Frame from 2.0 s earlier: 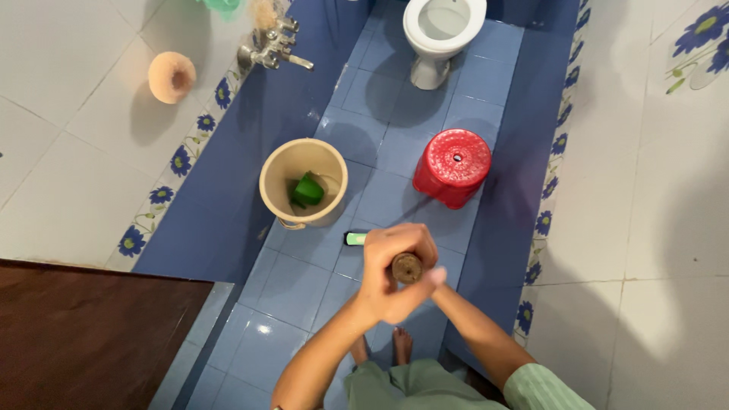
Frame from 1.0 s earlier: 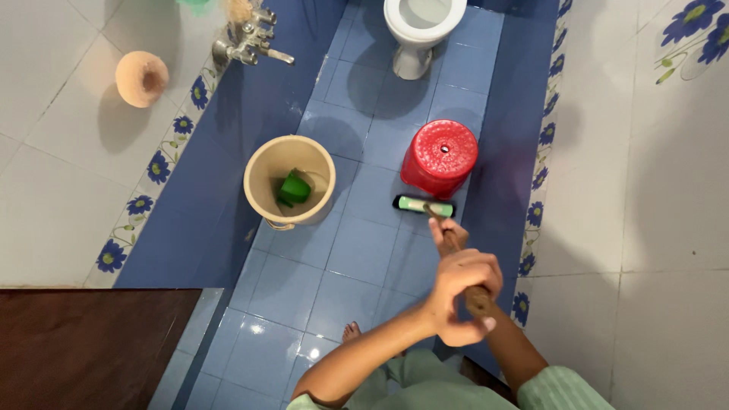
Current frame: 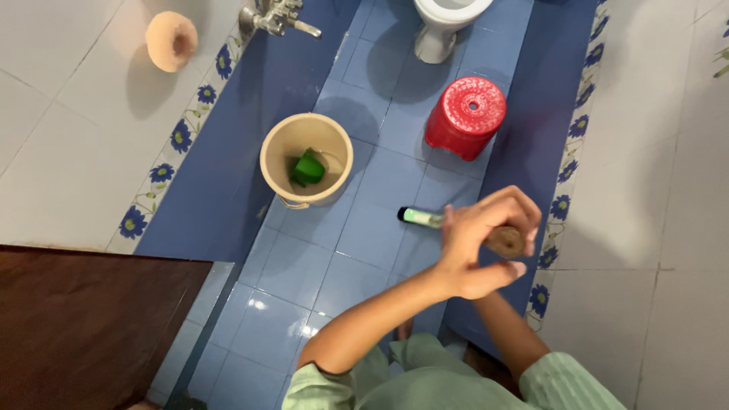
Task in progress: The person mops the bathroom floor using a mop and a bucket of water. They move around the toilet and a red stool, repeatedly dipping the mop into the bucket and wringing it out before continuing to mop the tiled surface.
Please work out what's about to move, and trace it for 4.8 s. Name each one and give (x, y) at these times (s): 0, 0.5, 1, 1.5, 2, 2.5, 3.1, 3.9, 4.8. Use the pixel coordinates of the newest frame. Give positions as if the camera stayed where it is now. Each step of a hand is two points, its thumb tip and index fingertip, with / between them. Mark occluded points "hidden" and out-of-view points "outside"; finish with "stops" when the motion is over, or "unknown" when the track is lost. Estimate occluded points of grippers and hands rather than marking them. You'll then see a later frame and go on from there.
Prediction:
green floor mop with wooden handle: (444, 224) (432, 235) (379, 249) (278, 352) (227, 321) (180, 260) (143, 317) outside (126, 366)
left hand: (520, 268)/(516, 243) (519, 272)/(506, 248) (442, 295)/(417, 289) (309, 404)/(295, 385) (83, 407)/(86, 405) (55, 313)/(47, 319) outside outside outside
right hand: (472, 225)/(460, 211) (420, 220)/(427, 231) (368, 226)/(376, 233) (284, 325)/(298, 320) (281, 307)/(291, 299) (224, 321)/(235, 315) (226, 308)/(224, 301) outside/(183, 406) (210, 335)/(211, 321)

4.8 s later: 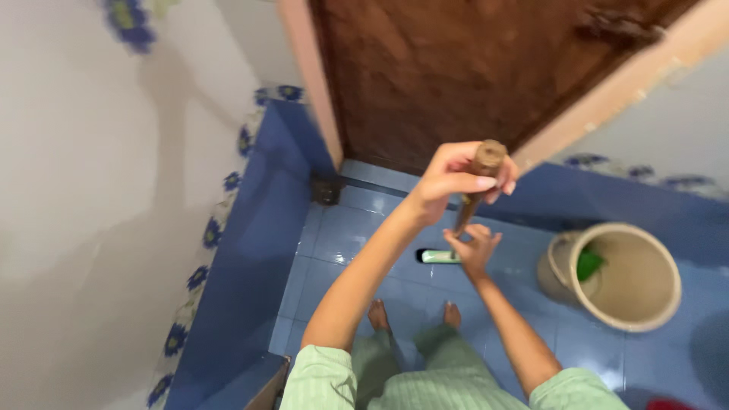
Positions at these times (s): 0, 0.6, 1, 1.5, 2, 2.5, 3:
green floor mop with wooden handle: (467, 212) (524, 267) (394, 220) (496, 272) outside outside outside
left hand: (494, 187)/(495, 186) (569, 282)/(550, 270) (429, 225)/(403, 225) (503, 261)/(491, 258) outside outside outside
right hand: (443, 236)/(455, 233) (503, 250)/(495, 238) (376, 224)/(380, 223) (484, 272)/(493, 279) (610, 365)/(618, 391) (622, 373)/(629, 396) (645, 399)/outside

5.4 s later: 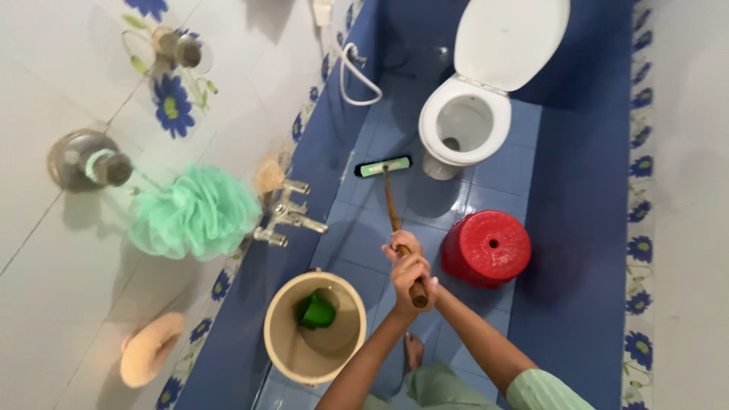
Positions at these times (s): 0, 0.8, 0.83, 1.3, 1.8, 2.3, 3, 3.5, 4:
green floor mop with wooden handle: (395, 224) (518, 251) (560, 255) (651, 367) (675, 356) (615, 341) (388, 260) (326, 185) (317, 135)
left hand: (436, 277)/(423, 278) (667, 305)/(642, 302) (690, 322)/(664, 319) outside outside (715, 377)/(704, 366) (467, 328)/(462, 288) (352, 243)/(350, 236) (361, 197)/(345, 203)
right hand: (387, 243)/(390, 244) (589, 296)/(565, 281) (610, 315)/(588, 300) outside outside outside (363, 248)/(386, 212) (323, 226)/(342, 200) (330, 182)/(341, 168)

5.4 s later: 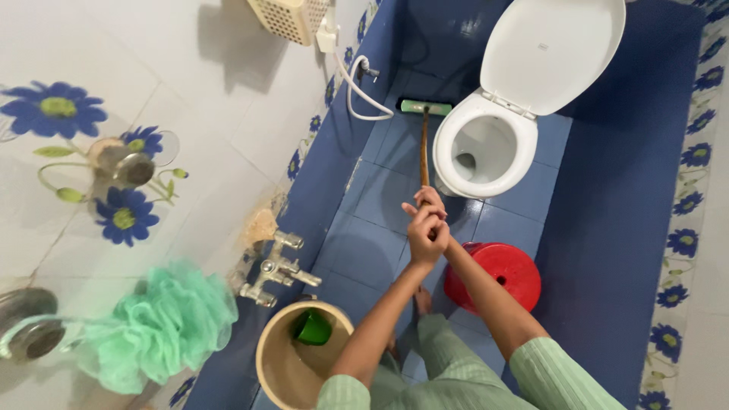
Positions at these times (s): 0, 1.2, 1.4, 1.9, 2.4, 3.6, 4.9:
green floor mop with wooden handle: (425, 169) (416, 209) (423, 208) (429, 250) (432, 233) (440, 246) (419, 269)
left hand: (444, 226)/(441, 230) (506, 259)/(493, 231) (491, 224)/(475, 210) (527, 269)/(505, 260) (483, 295)/(469, 284) (492, 317)/(480, 316) (471, 328)/(454, 335)
right hand: (405, 204)/(417, 201) (417, 226)/(424, 222) (414, 216)/(424, 214) (402, 238)/(416, 246) (428, 244)/(427, 245) (426, 239)/(419, 232) (418, 302)/(424, 287)

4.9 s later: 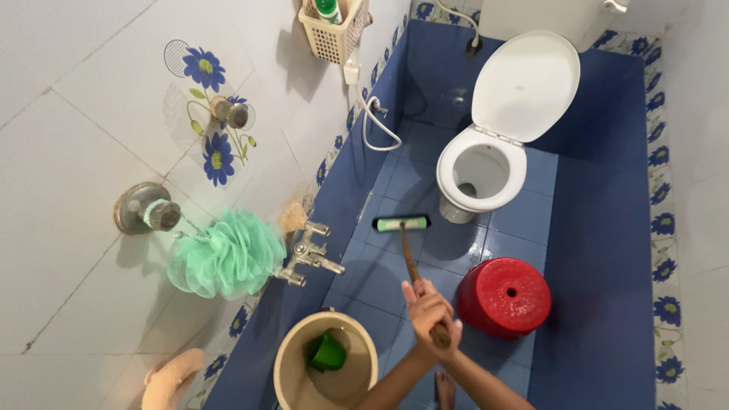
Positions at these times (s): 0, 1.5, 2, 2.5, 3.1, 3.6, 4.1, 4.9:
green floor mop with wooden handle: (412, 271) (432, 222) (429, 209) (427, 225) (420, 231) (432, 190) (450, 184) (460, 178)
left hand: (459, 318)/(444, 325) (464, 274)/(454, 278) (473, 254)/(458, 258) (472, 262)/(461, 266) (512, 196)/(498, 194) (496, 154)/(483, 159) (530, 139)/(521, 130) (522, 128)/(513, 121)
right hand: (415, 306)/(421, 293) (425, 258)/(432, 243) (430, 248)/(435, 233) (432, 261)/(437, 243) (435, 232)/(439, 215) (417, 191)/(426, 195) (425, 188)/(437, 197) (420, 211)/(434, 217)

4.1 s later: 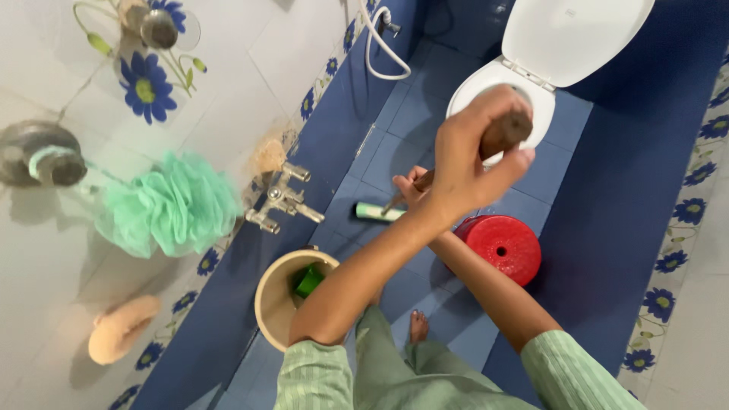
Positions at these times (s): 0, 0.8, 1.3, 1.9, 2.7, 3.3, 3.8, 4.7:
green floor mop with wooden handle: (421, 184) (434, 177) (421, 197) (451, 256) (430, 291) (411, 294) (401, 314) (454, 305)
left hand: (523, 151)/(513, 138) (514, 135)/(504, 124) (486, 217)/(470, 219) (558, 213)/(535, 215) (501, 322)/(480, 326) (455, 350)/(445, 344) outside (466, 393)/(444, 370)
right hand: (396, 177)/(409, 189) (390, 202)/(405, 210) (404, 196)/(413, 200) (402, 250)/(411, 251) (393, 287)/(409, 298) (374, 285)/(389, 294) (371, 314)/(382, 321) (423, 316)/(433, 309)

